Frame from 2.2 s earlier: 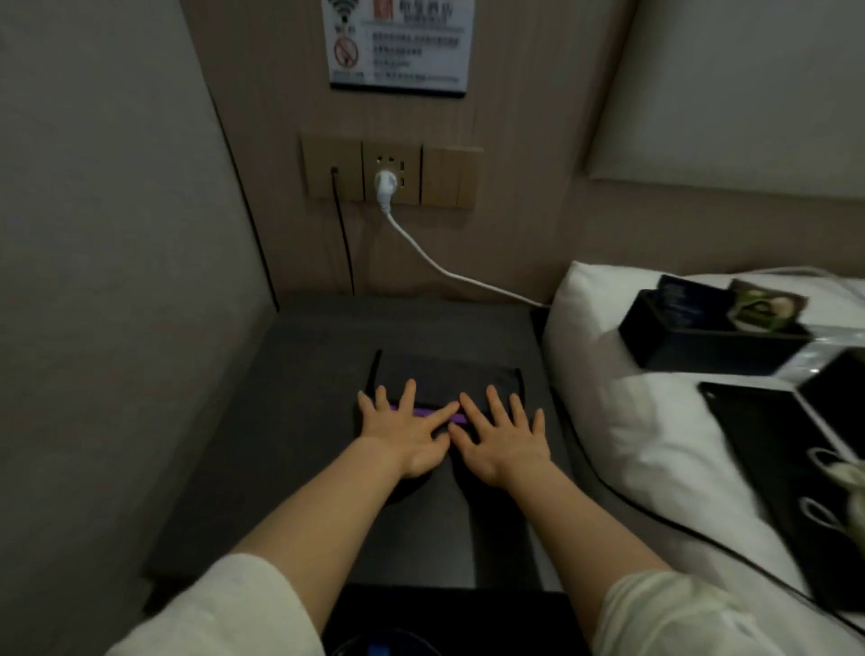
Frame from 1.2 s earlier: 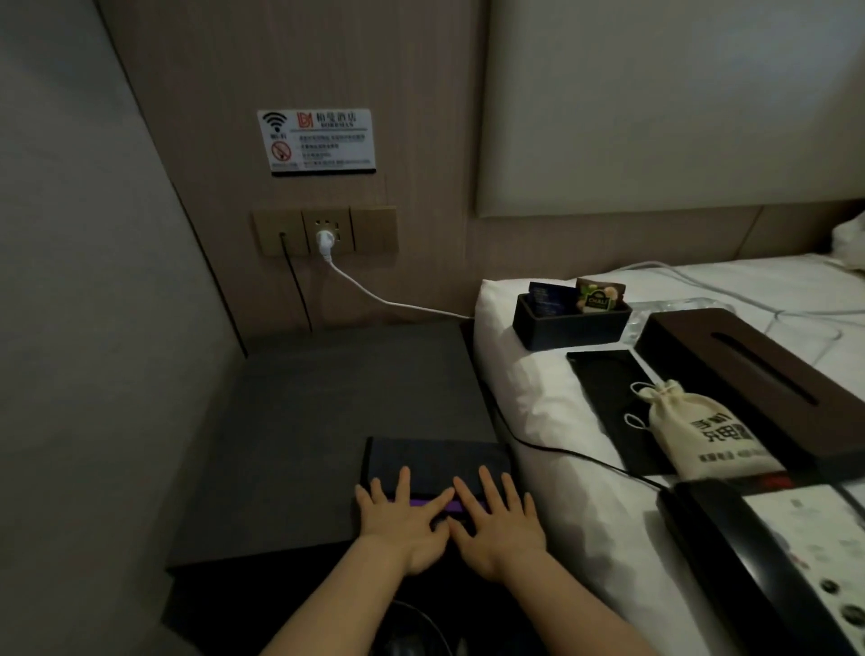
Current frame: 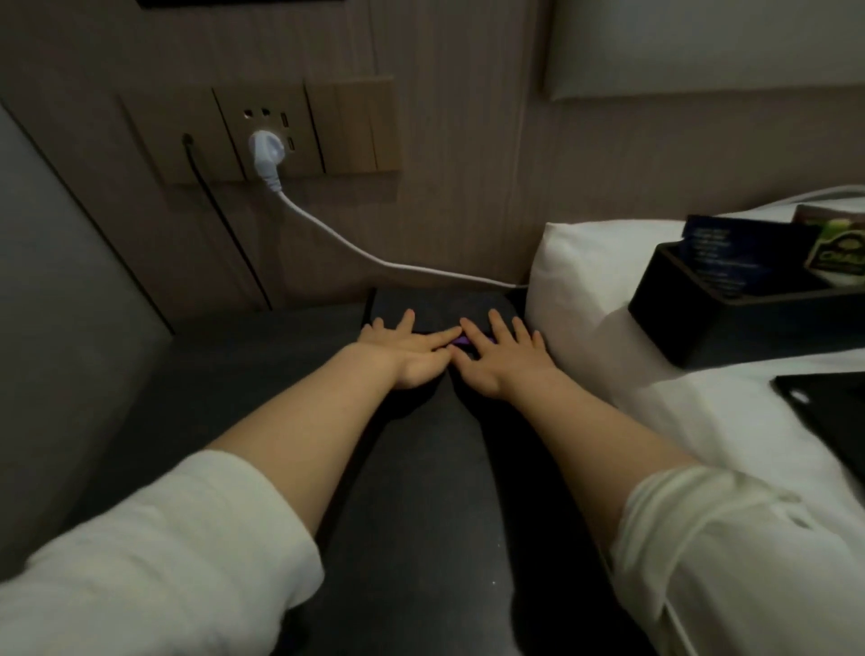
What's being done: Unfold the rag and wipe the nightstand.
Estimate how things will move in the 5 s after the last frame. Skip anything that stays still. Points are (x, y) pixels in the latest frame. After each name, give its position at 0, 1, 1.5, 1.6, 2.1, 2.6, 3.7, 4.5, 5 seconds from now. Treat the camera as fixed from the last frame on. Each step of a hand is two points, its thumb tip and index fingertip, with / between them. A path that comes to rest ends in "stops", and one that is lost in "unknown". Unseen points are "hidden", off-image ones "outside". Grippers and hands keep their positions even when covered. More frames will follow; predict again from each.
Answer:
gray and purple rag: (443, 318) (384, 508) outside outside outside outside (187, 416) (224, 341) (237, 347)
left hand: (452, 346)/(457, 323) (389, 605)/(404, 523) outside outside outside outside (170, 416)/(129, 390) (209, 339)/(193, 312) (221, 336)/(247, 300)
right hand: (447, 347)/(463, 315) (391, 607)/(421, 503) outside outside outside outside (162, 453)/(198, 393) (194, 371)/(225, 328) (202, 392)/(240, 363)

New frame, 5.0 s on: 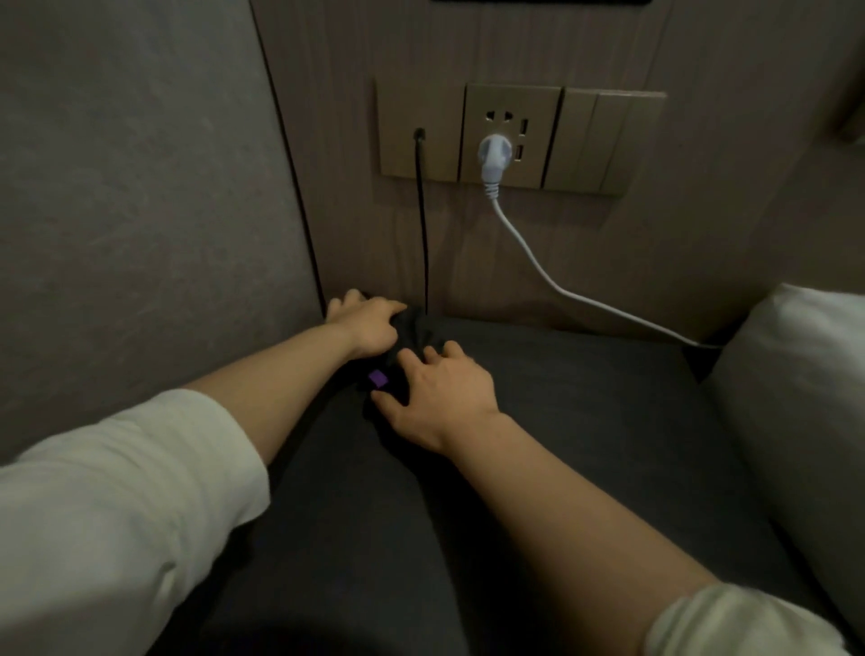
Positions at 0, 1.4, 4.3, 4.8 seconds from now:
gray and purple rag: (399, 346) (518, 331) (789, 563) outside
left hand: (381, 331)/(406, 299) (525, 348)/(528, 317) outside outside
right hand: (374, 389)/(404, 365) (528, 331)/(536, 326) unknown

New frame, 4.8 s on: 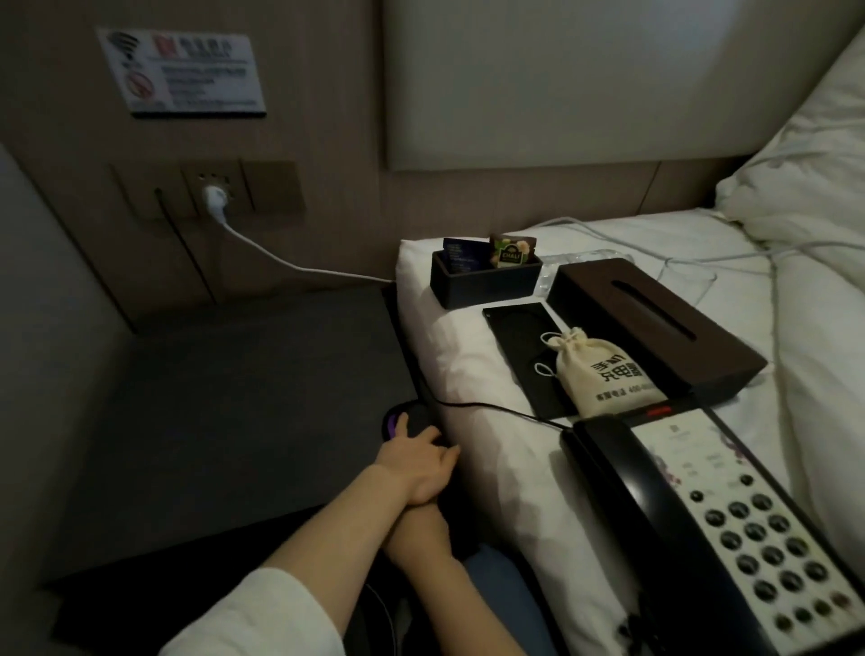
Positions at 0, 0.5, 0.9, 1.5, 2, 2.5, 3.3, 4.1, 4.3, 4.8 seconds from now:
gray and purple rag: (409, 423) (341, 476) (298, 493) (109, 555) (178, 522) (267, 497) (208, 476) (227, 492) (225, 491) (231, 420)
left hand: (451, 448)/(453, 446) (362, 505)/(358, 472) (284, 497)/(249, 495) (52, 530)/(33, 555) (197, 496)/(163, 508) (246, 508)/(256, 478) (175, 482)/(168, 452) (150, 529)/(156, 506) (132, 571)/(140, 540) (224, 443)/(214, 412)

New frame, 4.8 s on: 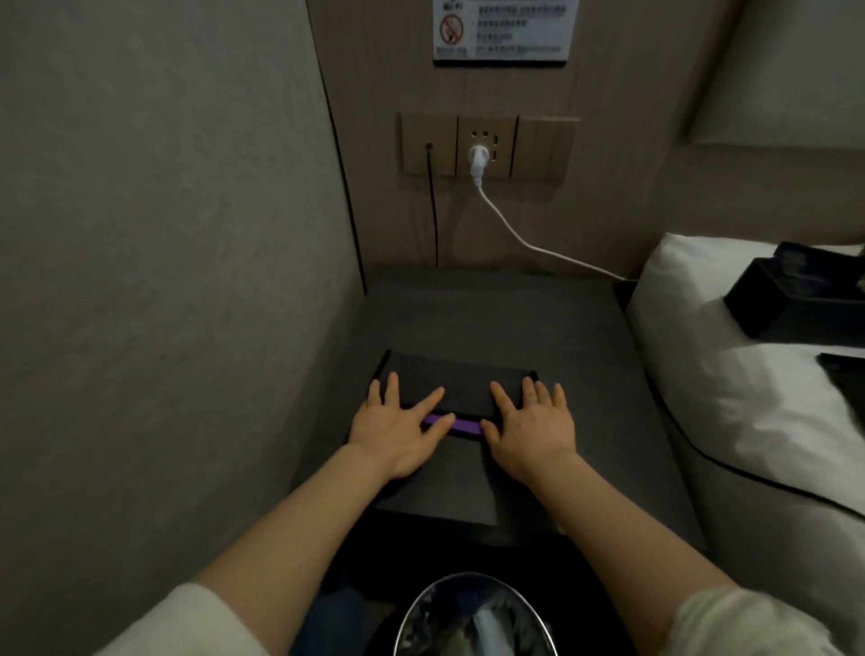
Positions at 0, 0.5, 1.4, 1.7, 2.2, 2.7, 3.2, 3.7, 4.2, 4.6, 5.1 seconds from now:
gray and purple rag: (457, 395) (449, 336) (361, 441) (368, 408) (392, 310) (391, 317) (351, 428) (384, 463) (500, 458) (496, 449) (465, 425)
left hand: (451, 418)/(441, 381) (451, 353)/(436, 326) (338, 438)/(326, 410) (363, 414)/(351, 378) (380, 314)/(373, 289) (380, 318)/(375, 294) (338, 441)/(330, 400) (397, 479)/(398, 441) (441, 473)/(433, 444) (449, 469)/(460, 438) (434, 434)/(423, 416)
right hand: (481, 415)/(496, 374) (470, 355)/(483, 325) (365, 463)/(378, 410) (366, 429)/(377, 381) (381, 326)/(393, 296) (385, 333)/(395, 301) (347, 454)/(358, 402) (423, 490)/(427, 437) (570, 481)/(549, 432) (543, 482)/(533, 438) (506, 455)/(499, 417)

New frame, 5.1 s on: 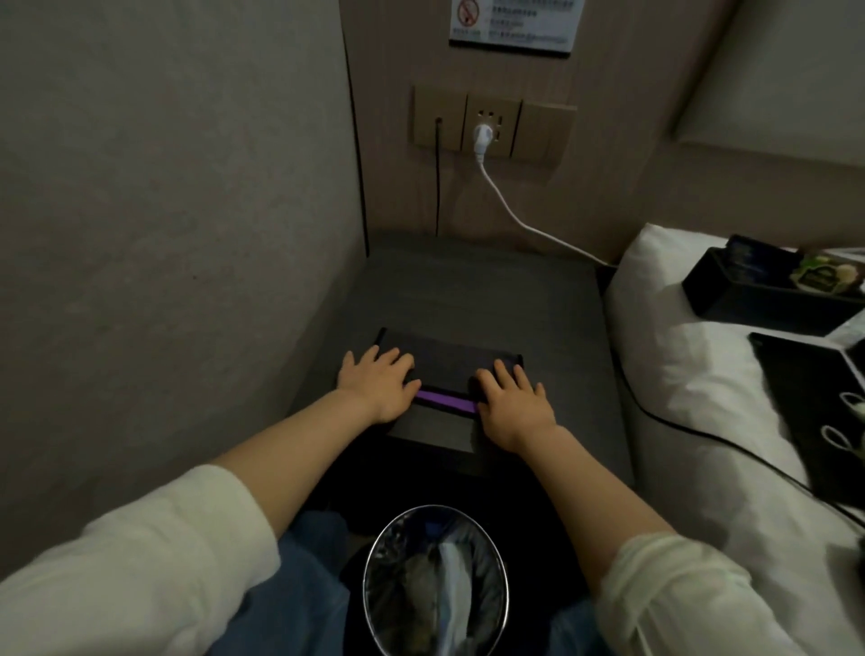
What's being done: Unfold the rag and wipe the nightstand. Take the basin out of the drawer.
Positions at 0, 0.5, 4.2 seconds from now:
left hand: (418, 377)/(410, 364) (381, 357)/(359, 345) (386, 542)/(393, 529)
right hand: (478, 401)/(476, 370) (489, 408)/(489, 376) (468, 548)/(466, 531)

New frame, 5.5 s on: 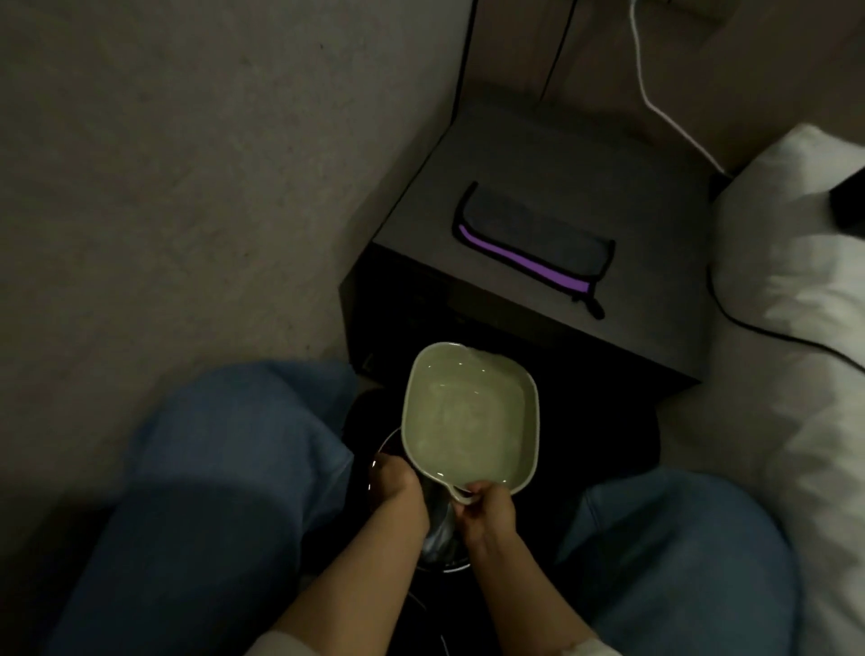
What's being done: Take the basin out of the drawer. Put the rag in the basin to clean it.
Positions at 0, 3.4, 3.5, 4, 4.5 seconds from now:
round trash can with metal rim: (430, 525) hidden hidden (423, 547) hidden
left hand: (378, 457)/(381, 469) (419, 362)/(430, 363) (420, 362)/(430, 364) (422, 368)/(431, 367) (452, 366)/(450, 346)
right hand: (461, 496)/(471, 464) (455, 490)/(481, 465) (455, 490)/(483, 463) (457, 484)/(495, 463) (463, 471)/(517, 477)

